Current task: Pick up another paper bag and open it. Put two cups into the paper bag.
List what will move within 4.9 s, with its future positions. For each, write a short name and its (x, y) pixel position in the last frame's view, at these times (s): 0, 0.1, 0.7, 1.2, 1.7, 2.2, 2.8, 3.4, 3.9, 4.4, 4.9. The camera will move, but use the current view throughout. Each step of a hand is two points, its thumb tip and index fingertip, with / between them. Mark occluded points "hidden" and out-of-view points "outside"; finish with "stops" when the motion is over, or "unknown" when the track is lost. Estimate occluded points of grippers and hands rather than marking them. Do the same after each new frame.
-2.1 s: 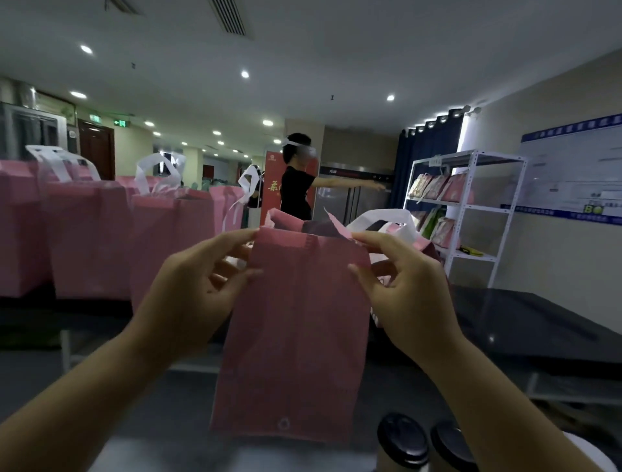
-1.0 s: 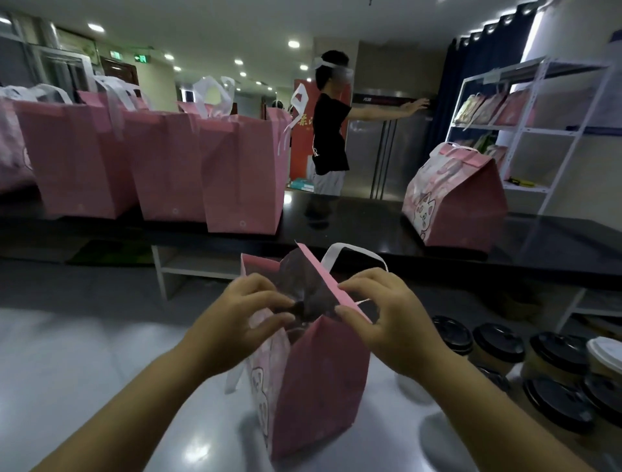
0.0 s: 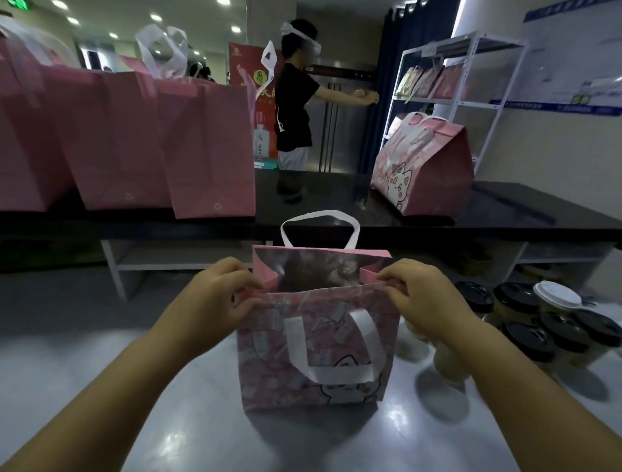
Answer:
pink cat-print bag: (316, 336) (320, 336) (341, 330) (341, 330) (341, 330) (324, 334) (328, 331) (321, 331) (326, 327) stops
paper cup with black lid: (452, 362) (452, 362) (452, 362) (470, 350) (495, 233) (353, 254) (328, 302) (294, 330) (301, 318) stops
paper cup with black lid: (416, 333) (416, 333) (416, 333) (416, 333) (416, 333) (416, 333) (416, 333) (416, 333) (416, 333) (416, 333) (422, 310)
left hand: (264, 304)/(265, 289) (271, 308)/(271, 292) (418, 290)/(403, 282) (448, 306)/(435, 297) (376, 276)/(371, 269) (288, 277)/(301, 266) (289, 323)/(283, 285) (277, 308)/(277, 240) (280, 279)/(273, 263) (394, 255)/(386, 248) (400, 264)/(391, 258)
right hand: (385, 284)/(375, 277) (385, 287)/(377, 277) (458, 313)/(452, 301) (460, 344)/(446, 311) (483, 228)/(465, 185) (346, 249)/(333, 210) (340, 313)/(302, 285) (297, 334)/(267, 321) (317, 277)/(295, 267) (418, 261)/(411, 244) (422, 305)/(415, 280)

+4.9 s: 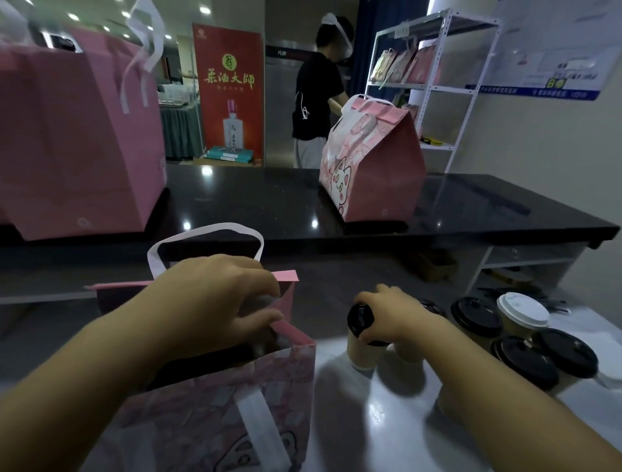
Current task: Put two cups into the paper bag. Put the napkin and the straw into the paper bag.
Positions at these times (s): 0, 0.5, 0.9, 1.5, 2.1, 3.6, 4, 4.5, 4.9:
pink cat-print bag: (214, 394) (214, 394) (197, 408) (195, 414) (183, 407) (428, 439) hidden hidden hidden
paper cup with black lid: (365, 337) (317, 211) (201, 305) (238, 370) (241, 381) hidden hidden hidden hidden
left hand: (285, 315)/(284, 300) (198, 311)/(201, 296) (135, 349)/(154, 305) (137, 424)/(143, 270) (145, 371)/(139, 262) outside outside outside (615, 363)/(605, 358)
right hand: (360, 337)/(355, 302) (308, 204)/(316, 150) (169, 307)/(166, 240) (243, 376)/(198, 344) (235, 371)/(209, 360) outside outside outside (620, 361)/(615, 352)

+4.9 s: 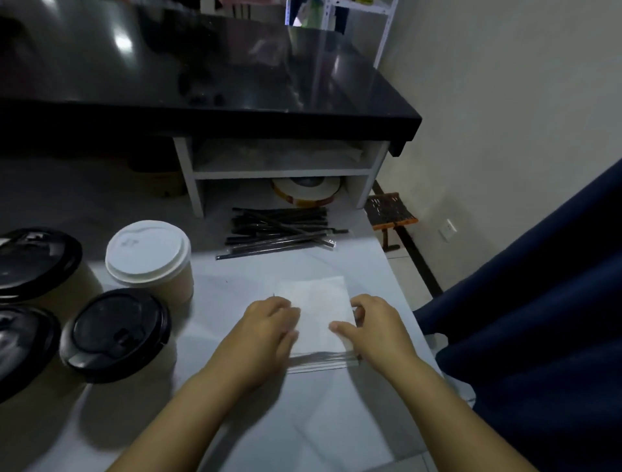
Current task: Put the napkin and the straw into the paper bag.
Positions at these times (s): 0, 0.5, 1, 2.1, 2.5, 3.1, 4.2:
white napkin: (313, 313) (326, 313) (313, 332) (297, 324) (288, 321) (283, 320) hidden
black wrapped straws: (275, 249) (275, 249) (275, 249) (275, 249) (270, 253) (293, 220) outside
left hand: (295, 330)/(297, 319) (298, 320)/(297, 303) (290, 313)/(292, 310) (282, 308)/(283, 281) (275, 305)/(267, 284) (267, 305)/(264, 298) unknown
right hand: (330, 321)/(345, 305) (355, 303)/(363, 305) (341, 295)/(344, 299) (319, 254)/(319, 248) (292, 252)/(296, 240) (310, 224)/(308, 227) outside

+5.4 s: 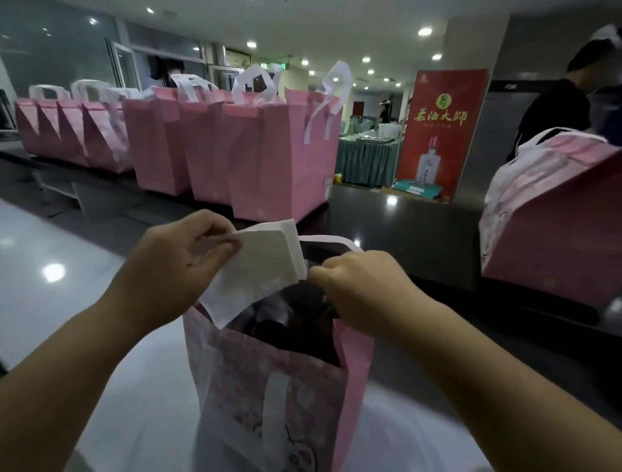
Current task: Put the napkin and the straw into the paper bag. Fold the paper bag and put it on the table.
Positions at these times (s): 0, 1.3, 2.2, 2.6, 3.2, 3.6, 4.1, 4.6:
pink cat-print bag: (277, 380) (272, 359) (258, 362) (260, 365) (257, 367) (258, 374) (254, 374) (253, 377)
white napkin: (255, 268) (275, 308) hidden hidden hidden hidden hidden hidden
left hand: (237, 244)/(239, 240) (223, 277)/(245, 262) (218, 314)/(238, 291) (230, 305)/(249, 295) (230, 310)/(237, 299) (222, 322)/(232, 303) (237, 318)/(246, 307) (251, 314)/(259, 307)
right hand: (325, 286)/(312, 278) (282, 283)/(289, 273) (303, 354)/(312, 336) (317, 343)/(319, 322) (334, 346)/(321, 326) (338, 361)/(323, 336) (305, 339)/(317, 321) (293, 330)/(296, 324)

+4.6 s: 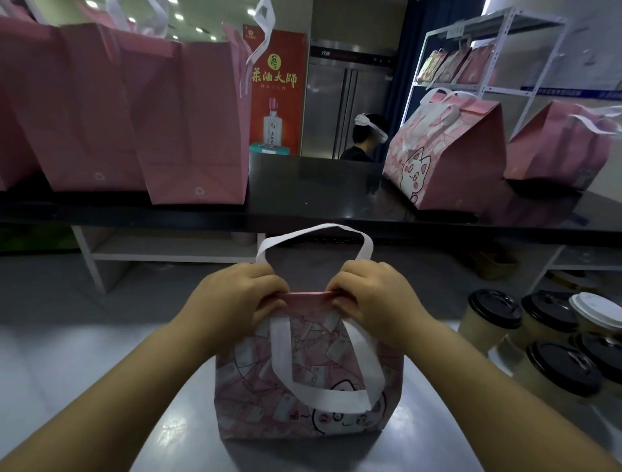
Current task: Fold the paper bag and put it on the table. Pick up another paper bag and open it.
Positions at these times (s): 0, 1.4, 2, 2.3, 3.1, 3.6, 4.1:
pink cat-print bag: (308, 365) (318, 331) (400, 154) (402, 173) (387, 156) (383, 148) (383, 148)
left hand: (285, 304)/(288, 293) (220, 260)/(248, 237) (350, 91)/(364, 83) (397, 137)/(384, 159) (370, 158)/(358, 147) (361, 156)/(348, 153) (190, 112)/(180, 99)
right hand: (333, 301)/(333, 294) (406, 264)/(400, 256) (509, 39)/(513, 32) (456, 91)/(453, 99) (434, 134)/(420, 124) (412, 102)/(416, 98) (243, 77)/(244, 48)

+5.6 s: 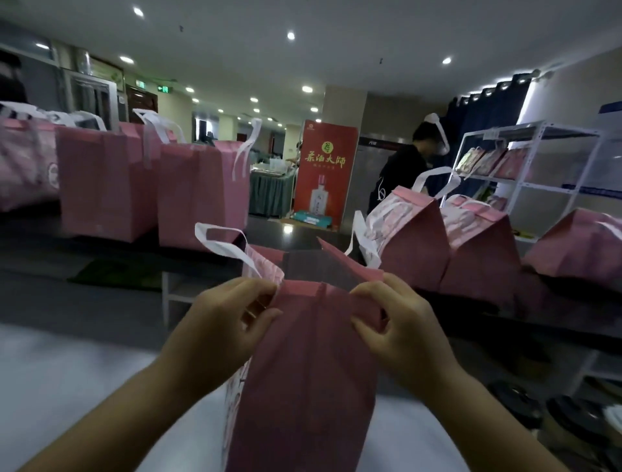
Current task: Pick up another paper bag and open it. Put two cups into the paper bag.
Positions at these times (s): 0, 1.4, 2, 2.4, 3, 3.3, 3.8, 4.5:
pink cat-print bag: (303, 365) (301, 404) (331, 400) (340, 395) (340, 395) (340, 395) (340, 395) (339, 406)
paper cup with black lid: hidden outside outside outside outside outside (562, 366) (364, 330)
left hand: (280, 325)/(283, 304) (256, 317)/(271, 305) (281, 360)/(283, 351) (373, 343)/(366, 331) (557, 463)/(541, 434) (540, 469)/(524, 443) (511, 392)/(490, 381) (309, 333)/(315, 328)
right hand: (351, 318)/(350, 299) (302, 368)/(304, 366) (403, 372)/(401, 367) (462, 381)/(458, 373) outside/(564, 429) outside/(556, 444) (557, 363)/(540, 311) (356, 341)/(350, 289)

